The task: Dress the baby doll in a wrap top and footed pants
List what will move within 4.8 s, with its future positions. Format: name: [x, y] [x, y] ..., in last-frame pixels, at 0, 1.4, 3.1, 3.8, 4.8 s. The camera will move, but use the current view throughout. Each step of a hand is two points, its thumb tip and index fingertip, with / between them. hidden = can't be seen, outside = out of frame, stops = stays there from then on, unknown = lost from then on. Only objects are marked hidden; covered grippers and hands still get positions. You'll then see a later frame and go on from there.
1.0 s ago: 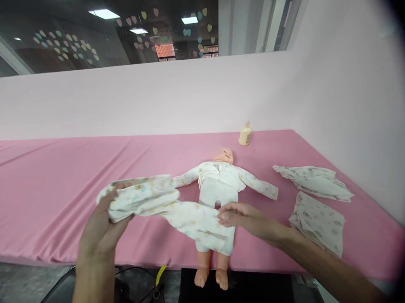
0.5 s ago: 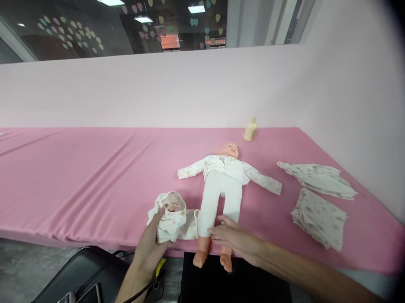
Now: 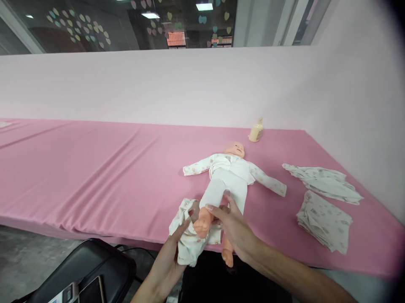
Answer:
white patterned baby pants: [189, 235] [187, 236] [188, 224] [190, 225] [199, 208]
left hand: [193, 221]/[195, 210] [192, 220]/[205, 218] [207, 233]/[204, 248] [205, 227]/[201, 245] [184, 213]/[178, 204]
right hand: [212, 205]/[222, 193] [196, 227]/[194, 236] [196, 241]/[200, 232] [203, 234]/[207, 230] [219, 225]/[216, 211]

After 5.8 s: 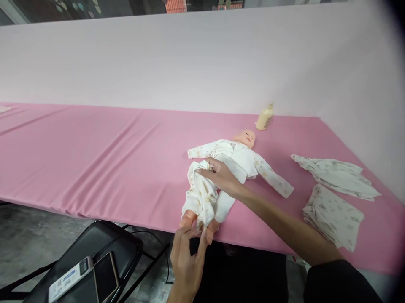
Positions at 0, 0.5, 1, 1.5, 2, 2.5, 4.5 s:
white patterned baby pants: [201, 194] [201, 195] [192, 214] [203, 201] [202, 204] [198, 210] [200, 202]
right hand: [198, 170]/[203, 172] [203, 178]/[207, 174] [211, 176]/[210, 174] [206, 194]/[207, 195] [205, 176]/[204, 181] [211, 214]/[204, 210] [199, 190]/[197, 188]

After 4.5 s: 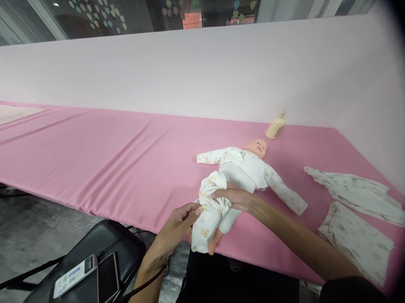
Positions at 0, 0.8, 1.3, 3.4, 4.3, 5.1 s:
left hand: [201, 210]/[206, 213] [196, 186]/[192, 201] [209, 199]/[210, 204] [190, 248]/[190, 235] [204, 219]/[210, 212] [209, 208]/[213, 196]
right hand: [208, 198]/[206, 197] [216, 223]/[204, 210] [216, 205]/[216, 202] [206, 196]/[205, 194] [217, 212]/[229, 216] [222, 222]/[214, 221]

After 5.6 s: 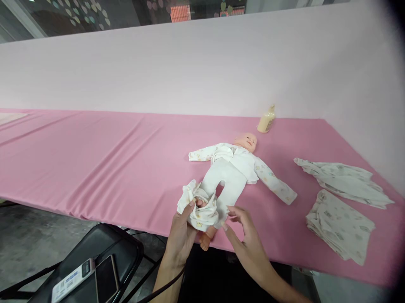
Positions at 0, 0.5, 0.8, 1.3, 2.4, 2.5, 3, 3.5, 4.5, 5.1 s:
white patterned baby pants: [199, 208] [196, 211] [196, 216] [193, 233] [200, 230] [200, 230] [204, 221] [203, 217] [203, 213] [205, 214]
left hand: [196, 202]/[202, 200] [194, 207]/[199, 204] [202, 225]/[204, 210] [193, 231]/[196, 216] [196, 248]/[195, 233] [196, 250]/[197, 234] [218, 238]/[215, 223] [212, 225]/[208, 213] [216, 223]/[212, 213] [221, 234]/[220, 221]
right hand: [225, 225]/[225, 208] [218, 229]/[209, 233] [225, 217]/[220, 211] [217, 211]/[218, 202] [219, 214]/[223, 207] [219, 214]/[223, 207] [218, 219]/[223, 209] [222, 227]/[223, 213] [210, 238]/[214, 234] [221, 227]/[223, 219]

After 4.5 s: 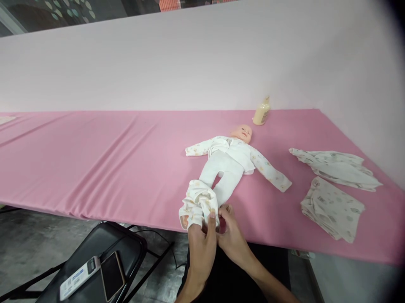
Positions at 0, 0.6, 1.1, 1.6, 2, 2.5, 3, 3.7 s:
white patterned baby pants: [201, 205] [203, 206] [205, 205] [207, 205] [209, 205] [206, 205] [206, 206] [214, 198]
left hand: [213, 213]/[209, 205] [218, 223]/[218, 212] [211, 226]/[211, 224] [212, 236]/[210, 232] [206, 238]/[210, 234] [210, 230]/[209, 234] [209, 231]/[208, 235] [211, 235]/[208, 235]
right hand: [208, 227]/[212, 223] [219, 217]/[220, 209] [222, 213]/[223, 203] [225, 204]/[227, 196] [240, 219]/[227, 200] unknown

